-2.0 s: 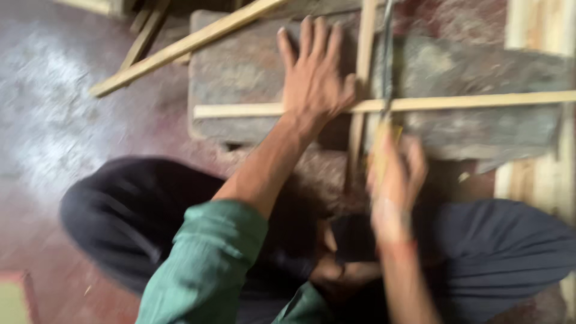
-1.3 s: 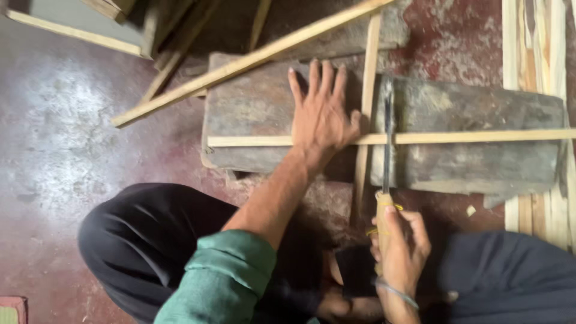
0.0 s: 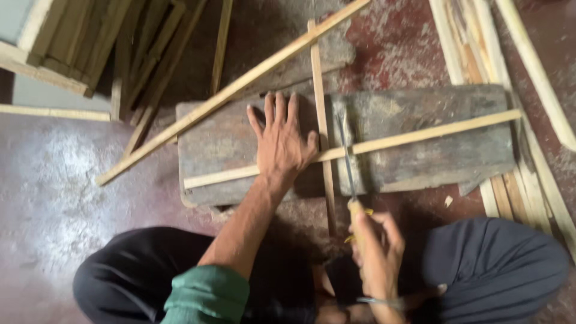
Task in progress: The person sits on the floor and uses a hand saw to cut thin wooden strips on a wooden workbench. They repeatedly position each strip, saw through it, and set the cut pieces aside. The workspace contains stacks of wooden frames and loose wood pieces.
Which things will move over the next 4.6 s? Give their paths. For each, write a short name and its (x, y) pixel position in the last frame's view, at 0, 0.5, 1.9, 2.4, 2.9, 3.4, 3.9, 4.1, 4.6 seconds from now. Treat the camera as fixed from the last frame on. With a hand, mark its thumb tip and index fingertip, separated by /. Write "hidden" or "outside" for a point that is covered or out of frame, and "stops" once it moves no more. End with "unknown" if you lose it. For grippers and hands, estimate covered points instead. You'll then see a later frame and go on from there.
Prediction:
hand saw with wooden handle: (352, 189) (358, 138) (359, 193) (353, 138) (354, 192) (349, 129) (357, 192) (345, 134) (347, 142)
pale thin wooden strip: (353, 149) (364, 140) (359, 150) (361, 141) (354, 156) (356, 133) (355, 149) (350, 135) (350, 142)
left hand: (315, 125)/(290, 81) (315, 132)/(293, 90) (316, 129)/(292, 84) (317, 137)/(291, 92) (316, 133)/(292, 89) (320, 130)/(294, 89) (314, 128)/(289, 84) (312, 131)/(288, 91) (317, 132)/(289, 85)
right hand: (357, 201)/(354, 204) (366, 178)/(363, 185) (363, 188)/(361, 192) (360, 179)/(356, 185) (358, 188)/(356, 188) (360, 181)/(355, 180) (362, 202)/(360, 198) (356, 172)/(353, 175) (356, 171)/(354, 168)

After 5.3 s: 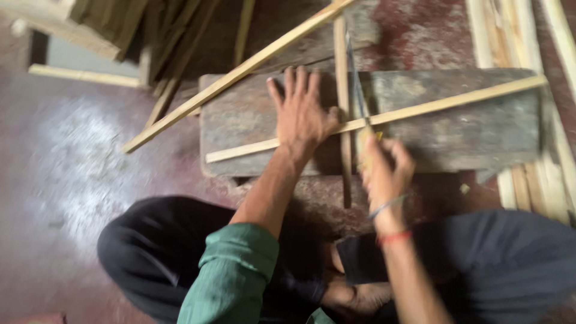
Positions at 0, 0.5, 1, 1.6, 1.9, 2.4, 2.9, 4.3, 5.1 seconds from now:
hand saw with wooden handle: (364, 115) (367, 157) (361, 116) (363, 129) (364, 125) (363, 114) (369, 147) (372, 177) (372, 145)
pale thin wooden strip: (371, 121) (366, 128) (368, 121) (366, 122) (365, 112) (370, 124) (355, 119) (369, 142) (371, 136)
left hand: (335, 122)/(313, 83) (334, 119)/(309, 77) (334, 123)/(311, 80) (336, 112)/(312, 70) (337, 103)/(312, 59) (335, 125)/(312, 89) (333, 112)/(314, 81) (330, 137)/(315, 137) (333, 132)/(315, 91)
right hand: (373, 149)/(369, 160) (377, 176)/(375, 177) (370, 149)/(368, 152) (373, 152)/(371, 158) (375, 144)/(372, 149) (371, 151)/(368, 156) (374, 165)/(372, 170) (379, 202)/(377, 204) (378, 164)/(373, 166)

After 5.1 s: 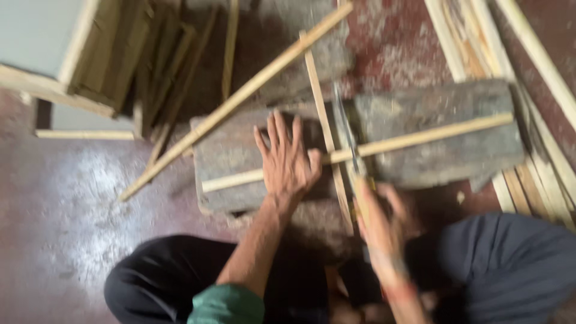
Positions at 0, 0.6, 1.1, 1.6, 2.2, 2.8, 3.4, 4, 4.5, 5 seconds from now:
hand saw with wooden handle: (356, 162) (358, 163) (353, 153) (382, 214) (383, 220) (373, 217) (368, 214) (372, 209) (418, 150) (405, 151)
pale thin wooden strip: (356, 152) (358, 158) (281, 174) (284, 193) (294, 202) (257, 187) stops
long rough wooden strip: (237, 99) (237, 99) (237, 99) (237, 99) (237, 99) (213, 153) (231, 155) (225, 204) (205, 218) (251, 226)
left hand: (317, 153)/(295, 115) (316, 154)/(296, 120) (324, 154)/(302, 118) (322, 175)/(302, 135) (316, 181)/(295, 157) (217, 143)/(216, 129) (242, 132)/(246, 129) (279, 152)/(286, 148) (280, 165)/(286, 156) (288, 182)/(277, 160)
right hand: (362, 181)/(358, 182) (366, 181)/(362, 184) (361, 184)/(360, 191) (392, 244)/(389, 242) (393, 252)/(392, 244) (379, 249)/(383, 239) (373, 246)/(377, 237) (379, 241)/(384, 233) (417, 190)/(447, 168) (383, 166)/(387, 141)

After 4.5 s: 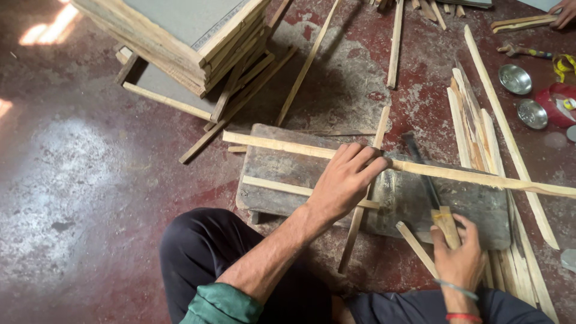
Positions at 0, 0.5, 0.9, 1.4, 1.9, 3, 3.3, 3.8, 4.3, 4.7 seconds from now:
short wooden strip offcut: (421, 252) (421, 252) (421, 252) (421, 252) (421, 252) (421, 252) (421, 252) (416, 247) (378, 92) (323, 100)
long rough wooden strip: (396, 165) (424, 182) (442, 191) (443, 196) (411, 189) (376, 190) (362, 177) (360, 175) (356, 175) (363, 175)
left hand: (366, 171)/(380, 163) (383, 180)/(387, 160) (303, 101)/(262, 85) (269, 115)/(258, 107) (317, 139)/(316, 124) (338, 188)/(341, 189) (331, 187)/(355, 167) (330, 190)/(347, 178) (335, 192)/(350, 181) (349, 202)/(355, 188)
right hand: (432, 229)/(456, 217) (449, 188)/(447, 174) (474, 206)/(476, 194) (476, 221)/(496, 199) (427, 197)/(431, 190) (404, 196)/(405, 192) (402, 196)/(402, 190) (418, 243)/(424, 225) (360, 120)/(362, 88) (378, 186)/(373, 168)

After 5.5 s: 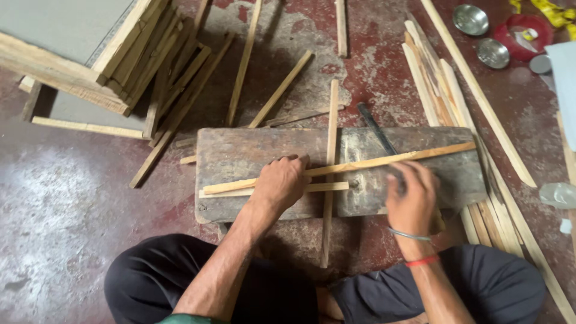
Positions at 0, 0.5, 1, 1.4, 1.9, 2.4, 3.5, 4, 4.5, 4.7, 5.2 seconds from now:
hand saw with wooden handle: (398, 162) (384, 211) (363, 266) (380, 247) (381, 247) (373, 214) (332, 186) (332, 187) (355, 186) (348, 181) (343, 176)
pale thin wooden strip: (275, 190) (275, 190) (275, 190) (275, 190) (248, 128) (234, 79) stops
medium pinkish wooden slat: (330, 173) (330, 173) (330, 173) (330, 173) (330, 173) (330, 173) (320, 162) stops
left hand: (305, 176)/(302, 167) (296, 170)/(304, 165) (297, 171)/(303, 161) (318, 191)/(312, 180) (293, 114)/(303, 112) (322, 174)/(327, 159) (317, 180)/(325, 167) (311, 175)/(319, 162) (324, 172)/(328, 165) (321, 172)/(323, 164) (325, 174)/(328, 166)
right hand: (388, 177)/(392, 161) (383, 242)/(390, 223) (380, 289)/(373, 277) (389, 282)/(374, 271) (388, 285)/(375, 274) (367, 242)/(365, 230) (328, 226)/(345, 206) (326, 227)/(341, 208) (354, 215)/(365, 202) (353, 206)/(357, 197) (340, 196)/(346, 190)

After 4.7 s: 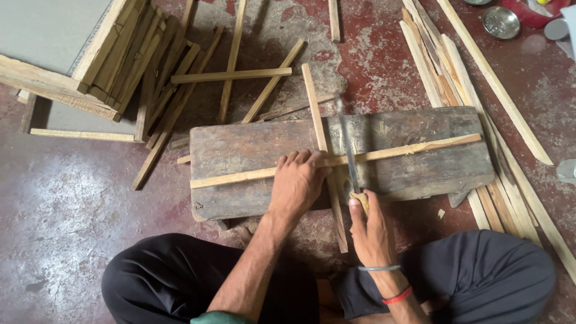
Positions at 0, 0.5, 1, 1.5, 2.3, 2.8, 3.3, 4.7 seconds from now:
hand saw with wooden handle: (354, 176) (345, 171) (348, 175) (347, 177) (347, 179) (349, 177) (354, 176) (352, 191)
long rough wooden strip: (336, 161) (330, 165) (338, 161) (339, 165) (339, 165) (342, 163) (348, 161) (343, 168)
left hand: (322, 169)/(325, 160) (325, 170)/(329, 161) (327, 165)/(334, 158) (324, 174)/(333, 161) (325, 171)/(313, 161) (330, 162)/(315, 169) (332, 164)/(311, 166) (328, 170)/(306, 175)
right hand: (356, 201)/(362, 192) (342, 192)/(349, 185) (345, 197)/(353, 197) (346, 199)/(353, 198) (347, 201)/(354, 197) (358, 194)/(357, 193) (364, 199)/(361, 196) (356, 197)/(354, 202)

